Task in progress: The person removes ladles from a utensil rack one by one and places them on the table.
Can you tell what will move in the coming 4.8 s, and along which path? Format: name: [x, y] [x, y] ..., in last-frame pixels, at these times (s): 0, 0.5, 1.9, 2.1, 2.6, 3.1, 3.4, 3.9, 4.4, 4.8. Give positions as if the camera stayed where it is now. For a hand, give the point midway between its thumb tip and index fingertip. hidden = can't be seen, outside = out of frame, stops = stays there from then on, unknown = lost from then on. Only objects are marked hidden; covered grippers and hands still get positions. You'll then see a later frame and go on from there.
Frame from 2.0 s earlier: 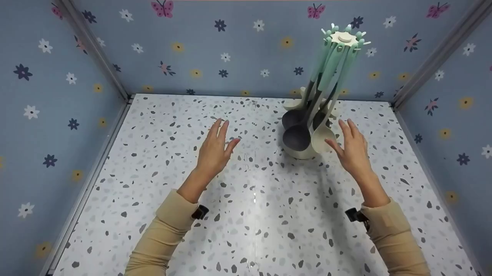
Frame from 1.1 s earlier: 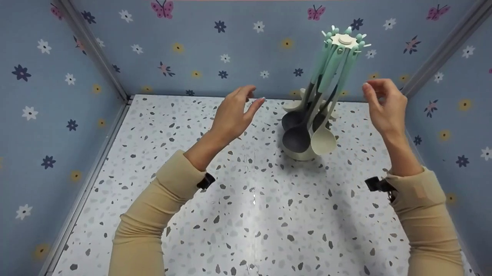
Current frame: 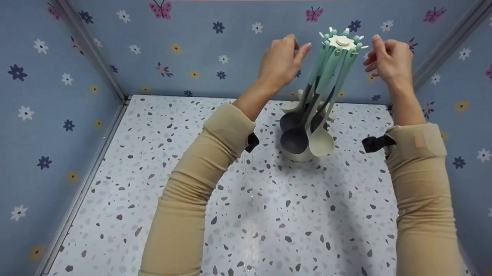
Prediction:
cream utensil rack with hanging ladles: [318, 100] [318, 100] [317, 101] [318, 101] [317, 101] [311, 101] [306, 102] [296, 105] [287, 108] [282, 111]
black ladle with mint handle: [311, 107] [311, 107] [310, 108] [311, 108] [309, 108] [303, 107] [296, 109] [288, 111] [279, 116] [273, 120]
black ladle with mint handle: [306, 92] [306, 92] hidden hidden hidden hidden [294, 96] [284, 98] [274, 103] [268, 105]
left hand: [300, 47] [309, 46] [317, 42] [316, 42] [313, 43] [304, 43] [296, 43] [285, 48] [274, 54] [266, 57]
right hand: [365, 45] [357, 45] [354, 45] [356, 46] [354, 46] [348, 47] [340, 49] [330, 51] [320, 56] [312, 58]

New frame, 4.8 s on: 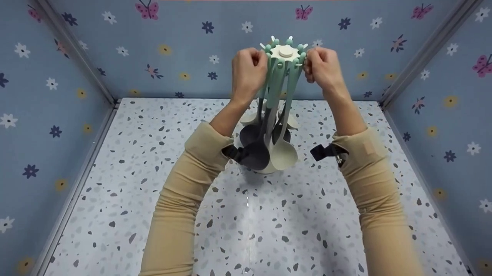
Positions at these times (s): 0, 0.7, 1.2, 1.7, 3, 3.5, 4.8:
left hand: [256, 57] [245, 60] [247, 60] [251, 61] [254, 112] [255, 124] [254, 129]
right hand: [303, 57] [294, 59] [292, 58] [293, 55] [286, 56] stops

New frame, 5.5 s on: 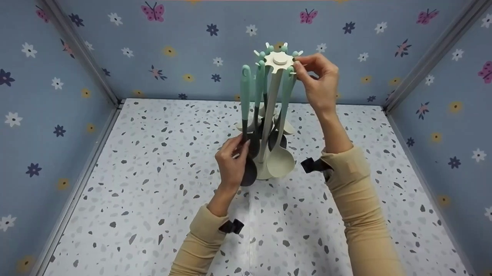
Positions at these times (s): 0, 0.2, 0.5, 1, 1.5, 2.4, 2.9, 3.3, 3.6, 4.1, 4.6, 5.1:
black ladle with mint handle: [245, 129] [236, 131] [229, 136] [223, 146] [222, 153] [221, 160] stops
left hand: [241, 135] [233, 137] [227, 141] [220, 148] [219, 155] [216, 164] [215, 163] [216, 164] [219, 162] [222, 143] [235, 131] [247, 122]

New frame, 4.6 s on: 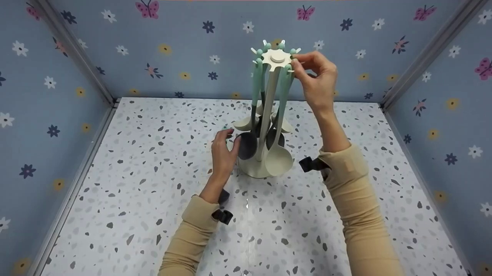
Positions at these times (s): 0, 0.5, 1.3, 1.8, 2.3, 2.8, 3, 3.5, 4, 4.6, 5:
black ladle with mint handle: [254, 111] [254, 111] [254, 112] [253, 112] [251, 113] [248, 113] [245, 113] [225, 114] [210, 126] [201, 142] [198, 150]
left hand: [232, 130] [245, 120] [250, 116] [249, 118] [248, 120] [245, 120] [241, 120] [223, 121] [208, 130] [197, 146] [193, 154]

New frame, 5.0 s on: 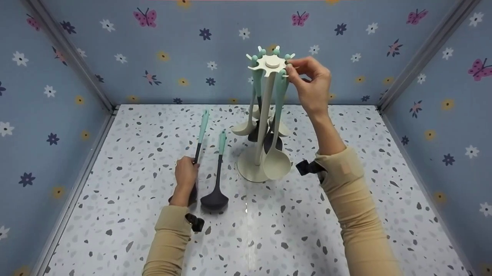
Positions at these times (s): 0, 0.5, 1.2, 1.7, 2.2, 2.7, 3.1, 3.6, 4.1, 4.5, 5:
black ladle with mint handle: [197, 156] [198, 160] [198, 165] [199, 166] [199, 167] [194, 199] stops
left hand: [192, 160] [192, 166] [190, 168] [191, 168] [190, 170] [194, 165] [202, 149] [209, 126] [222, 93] [233, 67] [245, 51]

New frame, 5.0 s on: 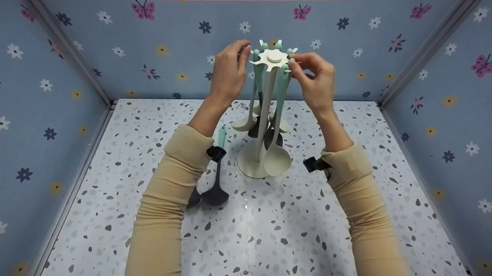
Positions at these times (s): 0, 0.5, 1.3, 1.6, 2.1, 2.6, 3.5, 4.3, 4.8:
left hand: [246, 45] [248, 49] [248, 57] [250, 59] [257, 65] [259, 67] [254, 65] [239, 95] [241, 109]
right hand: [285, 58] [285, 56] [286, 53] [286, 51] [287, 48] [289, 47] [294, 55] stops

